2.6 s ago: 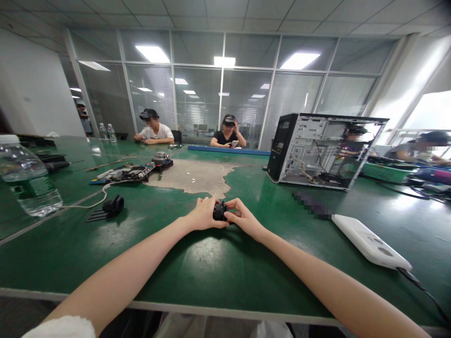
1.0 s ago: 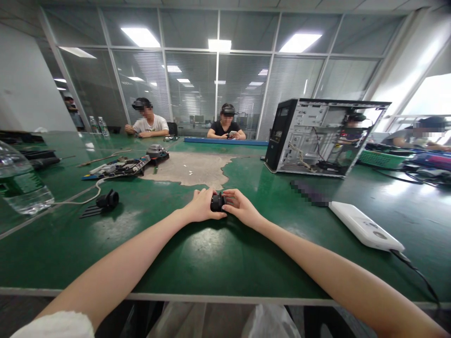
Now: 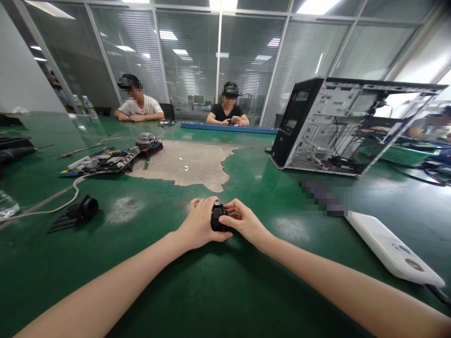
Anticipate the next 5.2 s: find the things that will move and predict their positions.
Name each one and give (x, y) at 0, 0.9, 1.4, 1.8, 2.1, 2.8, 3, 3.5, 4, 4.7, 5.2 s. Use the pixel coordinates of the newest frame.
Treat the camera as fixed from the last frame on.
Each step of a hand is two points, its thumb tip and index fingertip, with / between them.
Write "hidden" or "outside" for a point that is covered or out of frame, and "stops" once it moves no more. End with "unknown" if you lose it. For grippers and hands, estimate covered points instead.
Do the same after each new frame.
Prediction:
small black plastic component: (218, 217) (219, 223) (222, 225) (223, 217) (222, 217) (222, 220) stops
left hand: (229, 236)/(222, 203) (229, 242)/(221, 201) (229, 240)/(230, 211) (230, 230)/(231, 205) (230, 231)/(230, 205) (230, 235)/(230, 209) stops
right hand: (220, 220)/(225, 213) (221, 226)/(223, 215) (224, 227)/(227, 219) (230, 215)/(228, 209) (228, 217)/(228, 211) (228, 221)/(230, 215) (228, 222)/(231, 217) (226, 219)/(229, 215) (227, 221)/(229, 217) stops

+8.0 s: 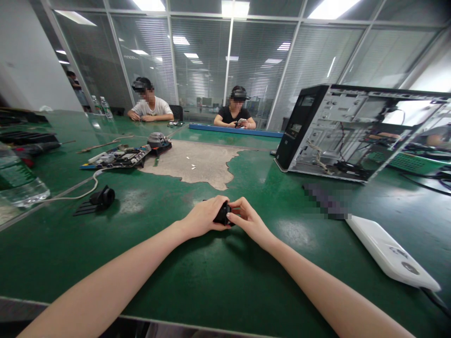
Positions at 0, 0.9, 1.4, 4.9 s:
left hand: (231, 227)/(230, 205) (231, 227)/(231, 204) (231, 227)/(230, 205) (250, 208)/(259, 196)

